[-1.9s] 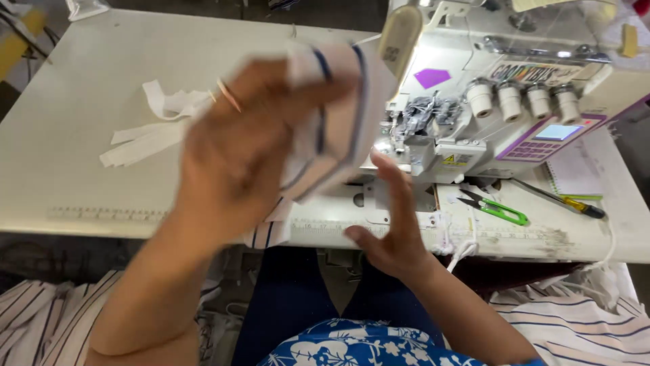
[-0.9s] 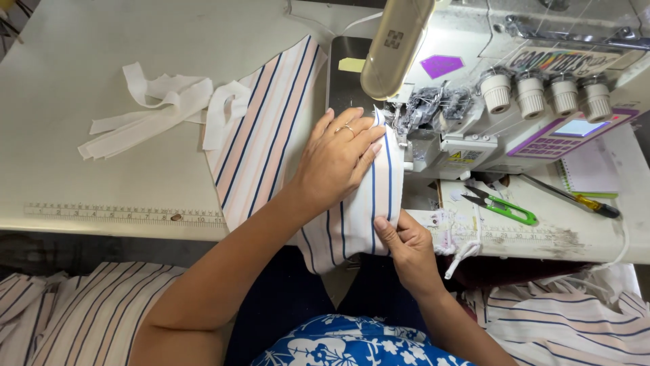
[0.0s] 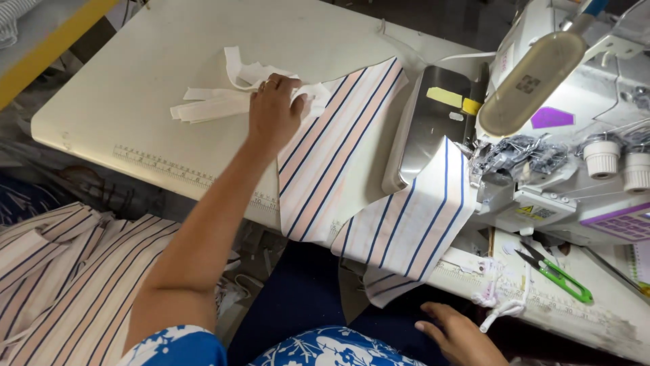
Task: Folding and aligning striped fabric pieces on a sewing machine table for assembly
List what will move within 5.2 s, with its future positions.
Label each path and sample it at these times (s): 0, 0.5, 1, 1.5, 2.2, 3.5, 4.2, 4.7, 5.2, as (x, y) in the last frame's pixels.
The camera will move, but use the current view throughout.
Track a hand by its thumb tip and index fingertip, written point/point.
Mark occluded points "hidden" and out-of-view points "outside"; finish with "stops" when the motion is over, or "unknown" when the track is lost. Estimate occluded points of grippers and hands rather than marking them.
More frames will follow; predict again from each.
striped fabric piece: (411, 224) (411, 224) (411, 224) (411, 224) (411, 224) (411, 224) (436, 247) (431, 242) (426, 242)
white elastic strip: (314, 98) (295, 52) (390, 160) (421, 201) (453, 261) (478, 216) (462, 226) stops
left hand: (304, 97)/(303, 83) (280, 27)/(281, 18) (384, 150)/(391, 117) (419, 151)/(421, 124) (453, 252)/(459, 236) (483, 188)/(478, 187) (471, 193)/(461, 193) (466, 190)/(458, 187) (466, 191)/(459, 186)
right hand: (417, 324)/(421, 308) (417, 325)/(417, 304) (415, 236)/(424, 205) (420, 237)/(414, 237) (427, 260)/(416, 258) (465, 221)/(467, 228) (446, 233)/(449, 244) (449, 229)/(453, 244) (456, 226)/(487, 206)

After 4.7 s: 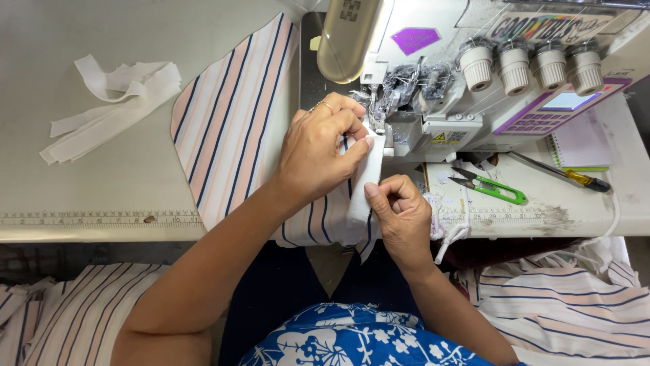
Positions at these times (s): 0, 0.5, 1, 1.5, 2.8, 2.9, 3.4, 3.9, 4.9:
striped fabric piece: (331, 213) (329, 214) (336, 215) (326, 213) (340, 212) (338, 214) (338, 209) (340, 203) (320, 191)
white elastic strip: (366, 181) (366, 179) (367, 189) (363, 189) (376, 195) (376, 196) (375, 190) (368, 209) (370, 189)
left hand: (367, 142)/(359, 141) (369, 143)/(361, 139) (365, 163)/(369, 151) (369, 147)/(370, 130) (372, 173)/(378, 162) (372, 173)/(376, 162) (372, 159)/(378, 153) (369, 180)/(383, 165) (344, 265)/(366, 231)
right hand: (368, 185)/(376, 198) (370, 182)/(393, 151) (372, 174)/(385, 144) (379, 175)/(387, 149) (378, 200)/(369, 192) (382, 201)/(373, 193) (375, 190)/(366, 192) (370, 212)/(362, 215) (367, 259)/(370, 236)

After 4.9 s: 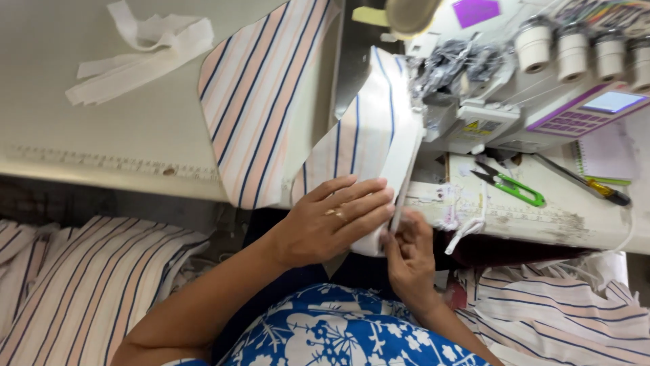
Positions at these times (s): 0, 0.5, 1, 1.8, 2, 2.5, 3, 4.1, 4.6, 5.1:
striped fabric piece: (355, 158) (349, 157) (290, 187) (266, 190) (265, 193) (336, 225) (355, 177) (352, 182) (353, 184) (366, 176)
white elastic strip: (398, 168) (305, 190) (281, 211) (266, 213) (264, 215) (372, 250) (389, 201) (388, 202) (389, 201) (402, 190)
left hand: (368, 236)/(393, 205) (203, 241)/(227, 222) (188, 263)/(197, 245) (175, 275)/(179, 253) (175, 276)/(179, 257) outside (361, 307)/(353, 301) (356, 311)/(351, 308) (357, 327)/(356, 322) (373, 262)/(373, 257)
right hand: (382, 239)/(387, 218) (317, 259)/(298, 254) (209, 278)/(200, 271) (198, 263)/(190, 264) (190, 271)/(188, 270) (399, 222)/(387, 196) (409, 156)/(405, 161) (390, 208)/(394, 210) (395, 218)/(391, 210) (395, 229)/(385, 224)

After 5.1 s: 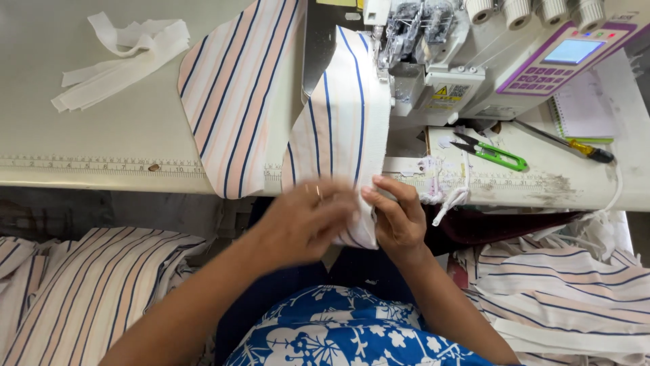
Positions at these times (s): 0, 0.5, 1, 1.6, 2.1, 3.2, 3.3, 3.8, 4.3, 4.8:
striped fabric piece: (338, 142) (351, 133) (351, 129) (351, 116) (341, 90) (324, 54) (325, 50) (328, 102) (320, 101) (328, 107)
white elastic strip: (375, 153) (380, 148) (380, 146) (381, 134) (379, 126) (376, 87) (375, 87) (376, 129) (367, 105) (374, 134)
left hand: (351, 224)/(351, 220) (374, 136)/(363, 131) (374, 138)/(365, 132) (363, 129)/(366, 130) (363, 119)/(368, 121) (370, 97)/(367, 94) (372, 93)/(366, 90) (368, 234)/(374, 225) (368, 252)/(371, 243) (370, 262)/(374, 251)
right hand: (374, 195)/(362, 190) (377, 193)/(367, 190) (375, 190)/(365, 188) (374, 193)/(367, 187) (372, 175)/(368, 167) (382, 104)/(375, 98) (381, 97)/(374, 92) (396, 114)/(366, 91) (342, 123)/(353, 93) (385, 104)/(399, 90)

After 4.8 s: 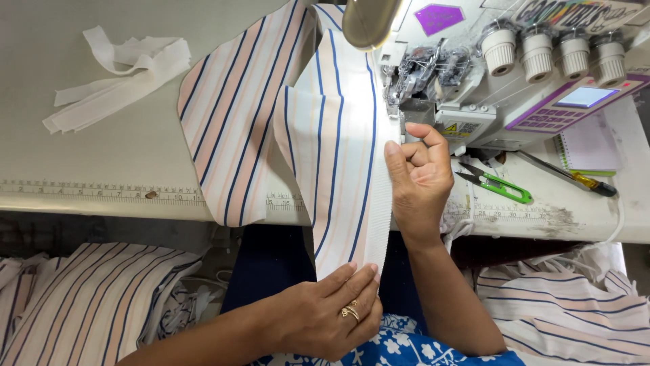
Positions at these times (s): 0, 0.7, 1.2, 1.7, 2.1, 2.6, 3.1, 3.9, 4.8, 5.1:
striped fabric piece: (335, 147) (335, 141) (337, 143) (338, 148) (336, 129) (338, 117) (334, 101) (334, 90) (335, 81) (332, 67)
white elastic strip: (382, 178) (380, 171) (381, 174) (383, 174) (387, 149) (390, 132) (390, 121) (383, 114) (385, 105) (383, 91)
left hand: (376, 314)/(379, 300) (357, 284)/(362, 277) (361, 295)/(369, 282) (369, 312)/(375, 303) (372, 217)/(382, 209) (379, 191)/(382, 187) (384, 178)/(387, 166) (387, 198)/(393, 188) (389, 181)/(394, 171) (394, 162)/(400, 151)
right hand: (393, 145)/(408, 131) (383, 213)/(390, 193) (378, 213)/(396, 191) (381, 230)/(380, 217) (383, 229)/(381, 229) (386, 215)/(380, 217) (389, 182)/(382, 181) (391, 142)/(385, 135) (400, 143)/(386, 135) (406, 141)/(390, 136)

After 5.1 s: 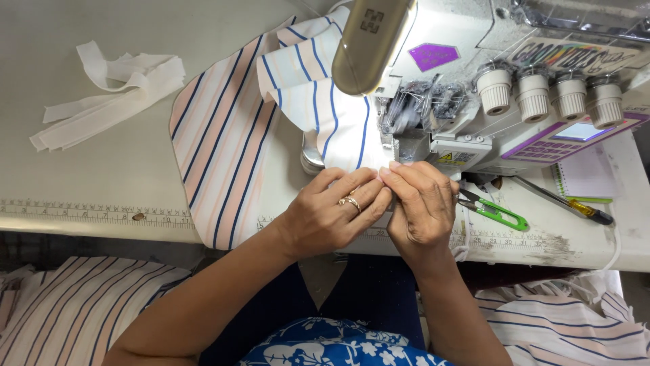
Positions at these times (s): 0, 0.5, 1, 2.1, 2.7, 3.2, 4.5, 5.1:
striped fabric piece: (323, 102) (316, 83) (315, 72) (305, 80) (336, 182) outside hidden hidden
white elastic strip: (375, 127) (373, 114) (369, 101) (332, 85) (352, 182) hidden hidden hidden
green thread snips: (495, 210) (495, 210) (495, 210) (386, 179) (488, 211) stops
left hand: (385, 201)/(391, 189) (387, 175)/(390, 168) (368, 148)/(365, 143) (342, 177)/(324, 142) (368, 270)/(387, 255) outside (351, 312)/(357, 310) (286, 44)/(266, 31)
right hand: (399, 177)/(382, 171) (403, 166)/(391, 159) (434, 198)/(418, 189) (376, 181)/(390, 163) (477, 215)/(490, 192) outside unknown

